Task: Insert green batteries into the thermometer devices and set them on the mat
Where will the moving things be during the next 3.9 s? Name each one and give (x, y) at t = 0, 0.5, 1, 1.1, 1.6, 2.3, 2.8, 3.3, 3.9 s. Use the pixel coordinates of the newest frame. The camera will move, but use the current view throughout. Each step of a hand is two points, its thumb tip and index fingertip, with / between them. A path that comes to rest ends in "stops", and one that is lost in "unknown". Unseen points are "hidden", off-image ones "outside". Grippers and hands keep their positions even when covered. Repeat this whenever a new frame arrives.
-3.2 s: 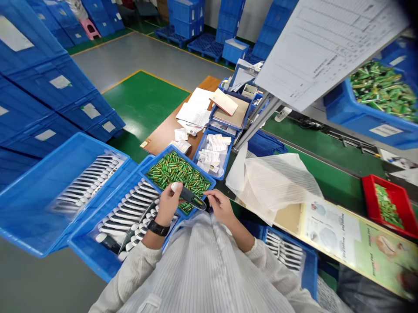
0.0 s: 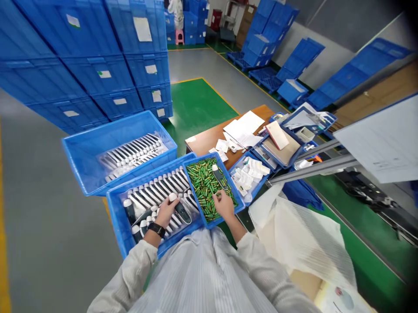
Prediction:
dark thermometer with white tip: (180, 209) (202, 191) (231, 198) (235, 197) (238, 197) (227, 200) (206, 197) (216, 202) (229, 202)
small green battery: hidden (219, 194) (243, 212) (247, 209) (250, 208) hidden hidden hidden hidden
small green battery: hidden hidden hidden hidden hidden hidden (215, 206) (234, 204) (235, 211)
left hand: (181, 196)/(179, 194) (204, 185)/(200, 180) (233, 186)/(227, 181) (236, 187)/(230, 181) (241, 189)/(231, 185) (228, 193)/(221, 188) (208, 188)/(201, 182) (217, 191)/(211, 187) (231, 191)/(223, 188)
right hand: (215, 192)/(217, 192) (217, 197)/(214, 193) (239, 208)/(239, 206) (243, 206)/(242, 208) (248, 202)/(246, 204) (235, 201)/(230, 200) (219, 212)/(215, 209) (231, 205)/(228, 201) (231, 213)/(229, 201)

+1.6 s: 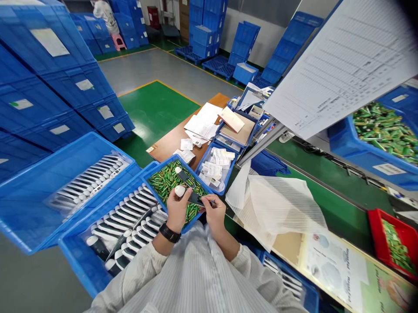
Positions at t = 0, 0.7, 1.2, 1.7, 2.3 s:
dark thermometer with white tip: (193, 197) (188, 202) (168, 207) (177, 209) (188, 205)
small green battery: hidden hidden (186, 210) (193, 204) (195, 211)
left hand: (191, 189)/(185, 187) (185, 196)/(180, 193) (165, 198)/(160, 193) (173, 198)/(170, 195) (186, 193)/(182, 192)
right hand: (203, 198)/(204, 200) (196, 201)/(194, 201) (191, 214)/(186, 213) (191, 207)/(187, 203) (192, 214)/(187, 203)

